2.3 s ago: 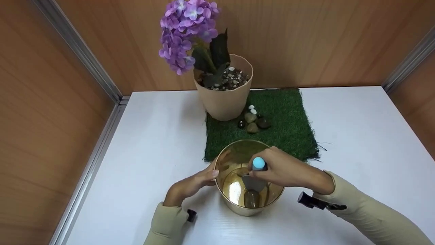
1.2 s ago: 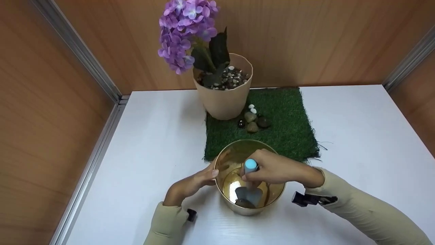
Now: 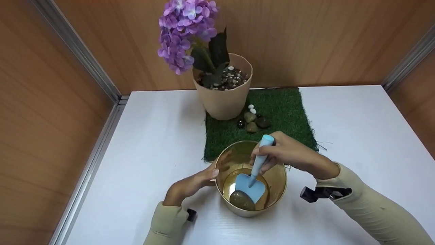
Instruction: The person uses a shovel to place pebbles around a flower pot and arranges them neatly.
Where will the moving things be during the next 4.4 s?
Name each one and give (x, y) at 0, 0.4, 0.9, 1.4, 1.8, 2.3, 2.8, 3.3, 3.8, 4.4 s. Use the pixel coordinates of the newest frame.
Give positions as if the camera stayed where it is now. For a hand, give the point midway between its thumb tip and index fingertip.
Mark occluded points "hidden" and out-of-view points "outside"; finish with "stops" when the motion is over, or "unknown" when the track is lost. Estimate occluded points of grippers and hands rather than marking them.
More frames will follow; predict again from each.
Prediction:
light blue garden shovel: (256, 172) (259, 169) (261, 168) (265, 161) (277, 142) (294, 117) (295, 108) (290, 108) (286, 106) (286, 99)
large olive-brown pebble: (241, 200) (242, 199) (242, 197) (243, 187) (252, 162) (262, 130) (265, 112) (264, 108) stops
right hand: (250, 157) (256, 151) (261, 148) (268, 141) (283, 123) (300, 102) (304, 98) (297, 102) (291, 100) (289, 96)

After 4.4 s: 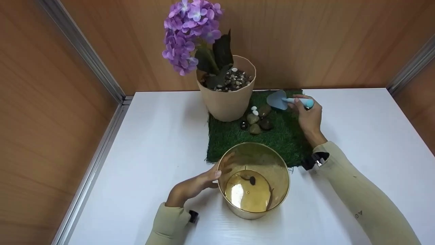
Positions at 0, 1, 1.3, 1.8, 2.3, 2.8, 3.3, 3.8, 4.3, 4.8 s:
light blue garden shovel: (290, 101) (294, 139) (277, 154) (257, 173) (256, 178) (260, 188) (261, 191) (261, 186) stops
small black pebble: (252, 180) (252, 180) (252, 180) (252, 180) (255, 186) (260, 205) hidden hidden hidden (250, 212)
right hand: (292, 98) (308, 126) (279, 151) (253, 177) (252, 182) (253, 190) (253, 193) (254, 180) (256, 169) (258, 169)

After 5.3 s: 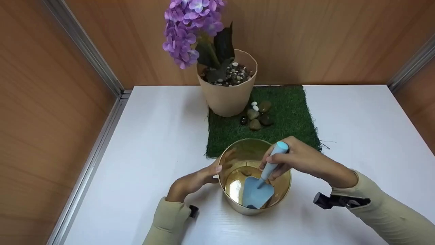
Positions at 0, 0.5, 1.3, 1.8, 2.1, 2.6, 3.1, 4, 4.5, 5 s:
light blue garden shovel: (264, 177) (270, 171) (288, 135) (302, 110) (301, 106) (292, 103) (287, 100) (289, 101) (298, 118) (281, 147)
small black pebble: (251, 206) (251, 204) (259, 156) (268, 118) (269, 109) (265, 101) (263, 98) hidden hidden hidden
right hand: (261, 161) (272, 152) (300, 117) (316, 98) (315, 96) (302, 97) (294, 96) (303, 95) (317, 110) (291, 140)

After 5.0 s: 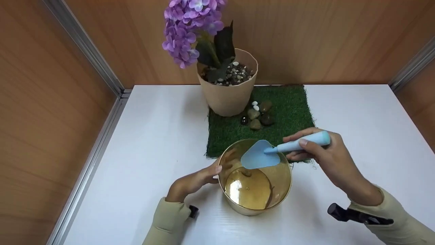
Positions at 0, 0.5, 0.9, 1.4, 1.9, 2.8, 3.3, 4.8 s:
light blue garden shovel: (281, 148) (258, 169) (254, 167) (254, 174) (256, 185) (255, 181) (261, 174) (297, 113)
small beige pebble: (247, 172) (246, 177) (246, 180) (245, 186) hidden hidden (243, 204) (262, 119)
right hand: (291, 140) (252, 171) (246, 172) (245, 178) (244, 185) (248, 175) (260, 156) (310, 100)

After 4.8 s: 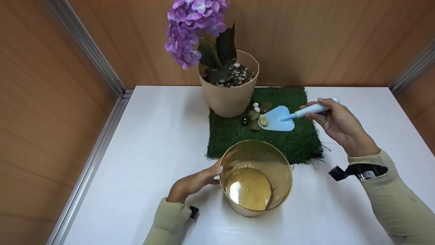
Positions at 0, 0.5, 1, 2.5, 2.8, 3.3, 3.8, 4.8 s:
light blue garden shovel: (298, 114) (280, 122) (271, 127) (275, 132) (282, 134) (311, 137) (342, 135) (342, 136)
small beige pebble: (263, 120) (251, 123) (243, 127) stops
right hand: (310, 102) (290, 113) (279, 118) (284, 123) (292, 126) (324, 132) (353, 135) (337, 144)

